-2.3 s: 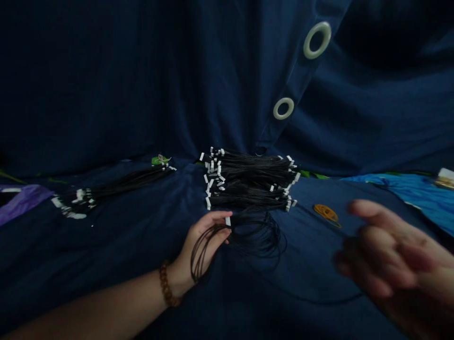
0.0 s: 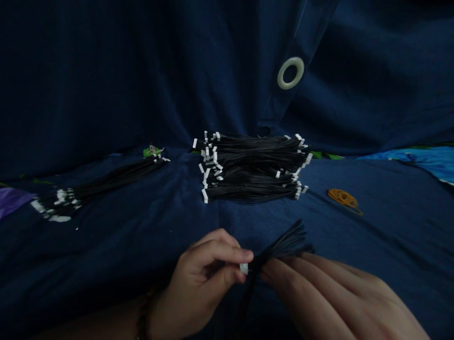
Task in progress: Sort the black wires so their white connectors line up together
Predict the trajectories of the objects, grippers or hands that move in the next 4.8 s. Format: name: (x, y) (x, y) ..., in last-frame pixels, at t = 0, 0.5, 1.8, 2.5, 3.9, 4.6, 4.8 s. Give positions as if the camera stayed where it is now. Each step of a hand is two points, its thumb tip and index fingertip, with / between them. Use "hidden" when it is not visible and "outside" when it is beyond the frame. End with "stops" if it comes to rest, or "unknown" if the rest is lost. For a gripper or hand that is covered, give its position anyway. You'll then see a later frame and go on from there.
black wire harness with white connectors: (273, 253) (276, 253) (381, 218) (259, 194) (247, 193) hidden hidden
black wire harness with white connectors: hidden hidden hidden hidden hidden (92, 90) (41, 56)
right hand: (301, 292)/(268, 274) (285, 290)/(256, 280) unknown

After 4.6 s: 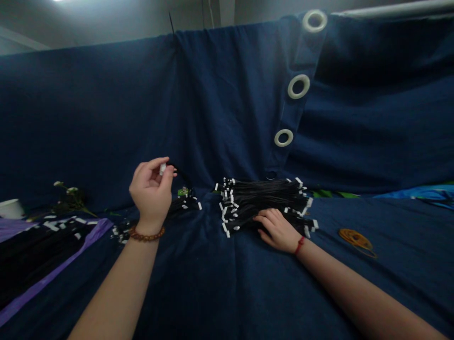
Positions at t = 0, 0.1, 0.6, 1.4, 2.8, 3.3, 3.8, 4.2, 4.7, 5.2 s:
black wire harness with white connectors: (181, 178) (174, 174) (191, 213) (266, 203) (276, 203) (324, 203) (330, 193) (305, 202) (259, 234) (257, 241)
left hand: (172, 167)/(168, 158) (157, 160)/(148, 150) (179, 189)/(185, 163) (177, 199)/(181, 200) unknown
right hand: (258, 230)/(254, 220) (253, 232)/(249, 222) (190, 213)/(189, 211) (294, 143)/(295, 138) (282, 147)/(274, 138) (357, 121)/(347, 115) (356, 142)/(308, 134) (290, 171)/(269, 144) (254, 196)/(243, 191) (251, 207)/(235, 201)

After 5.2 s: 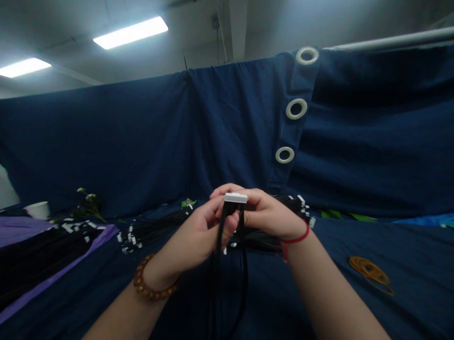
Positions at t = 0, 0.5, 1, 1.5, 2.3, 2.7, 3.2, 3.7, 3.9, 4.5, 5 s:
black wire harness with white connectors: (231, 253) (220, 243) (219, 226) (229, 215) (216, 244) (205, 215) (198, 213) (205, 206) (205, 201) (189, 192) (186, 199)
left hand: (241, 217)/(243, 217) (219, 190)/(219, 206) (226, 208)/(223, 175) (234, 242)/(229, 187) (233, 219)/(232, 225) (208, 187)/(207, 179) (188, 190)/(189, 164) (184, 179)/(174, 177) (187, 180)/(186, 182) (168, 176)/(166, 175) (177, 177)/(175, 178)
right hand: (229, 219)/(216, 213) (229, 218)/(226, 223) (210, 223)/(217, 232) (250, 186)/(242, 187) (223, 209)/(215, 202) (216, 209)/(211, 191) (213, 212)/(209, 215) (220, 213)/(216, 213) (227, 209)/(220, 208) (243, 231)/(225, 197) (238, 192)/(235, 180)

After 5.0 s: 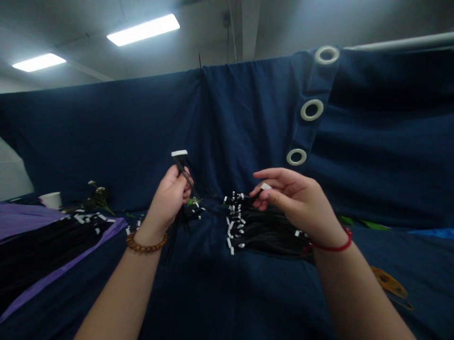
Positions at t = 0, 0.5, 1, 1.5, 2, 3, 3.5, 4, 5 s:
black wire harness with white connectors: (202, 196) (253, 222) (255, 246) (267, 296) (272, 333) (260, 336) (267, 338) outside (257, 338)
left hand: (192, 174)/(190, 175) (246, 215)/(255, 215) (254, 228)/(250, 236) outside outside (241, 270)/(237, 275) (238, 268)/(235, 274) (238, 268)/(234, 275) (238, 267)/(240, 281)
right hand: (258, 193)/(255, 180) (251, 198)/(254, 187) (254, 203)/(262, 198) (257, 227)/(261, 236) (260, 262)/(256, 264) (294, 270)/(294, 268) outside outside (247, 270)/(256, 276)

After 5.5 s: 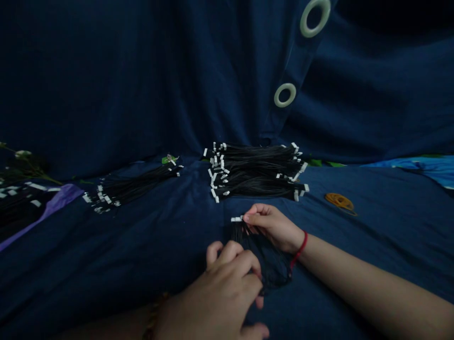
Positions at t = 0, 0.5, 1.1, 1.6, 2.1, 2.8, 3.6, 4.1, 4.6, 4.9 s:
black wire harness with white connectors: (261, 257) (243, 272) (242, 267) (241, 268) (235, 271) (228, 266) (235, 271) stops
left hand: outside/(261, 309) (236, 258)/(226, 245) (237, 226)/(225, 251) (233, 230)/(234, 235) (235, 231)/(232, 238) (231, 225)/(228, 232) (239, 240)/(230, 243) (235, 238)/(234, 246) (237, 230)/(233, 237) (238, 232)/(233, 238)
right hand: (243, 213)/(244, 218) (237, 228)/(243, 232) (237, 233)/(243, 235) (238, 232)/(243, 232) (234, 235)/(236, 231) (252, 244)/(247, 236) (226, 236)/(237, 238) (229, 233)/(238, 237) (232, 240)/(241, 238) (237, 231)/(238, 234)

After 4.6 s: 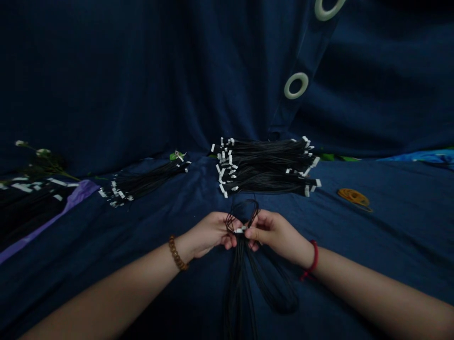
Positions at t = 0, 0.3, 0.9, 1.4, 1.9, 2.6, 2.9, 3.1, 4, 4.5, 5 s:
black wire harness with white connectors: (248, 266) (246, 265) (248, 264) (250, 264) (255, 254) (250, 262) (251, 250) (252, 250) (263, 257) (259, 254) (255, 251)
left hand: (248, 224)/(243, 231) (249, 227)/(243, 232) (250, 227)/(246, 220) (247, 224)/(244, 223) (269, 210)/(271, 219) (227, 179)/(228, 204) (225, 195)/(259, 193) (234, 220)/(264, 203) (259, 228)/(259, 224) (254, 226)/(253, 223) (248, 221)/(255, 212)
right hand: (243, 234)/(251, 232) (248, 225)/(248, 229) (247, 236)/(249, 246) (244, 232)/(245, 241) (246, 239)/(251, 249) (247, 250)/(252, 258) (252, 244)/(252, 251) (249, 239)/(250, 249) (254, 221)/(257, 226) (252, 221)/(258, 222) (255, 215)/(255, 216)

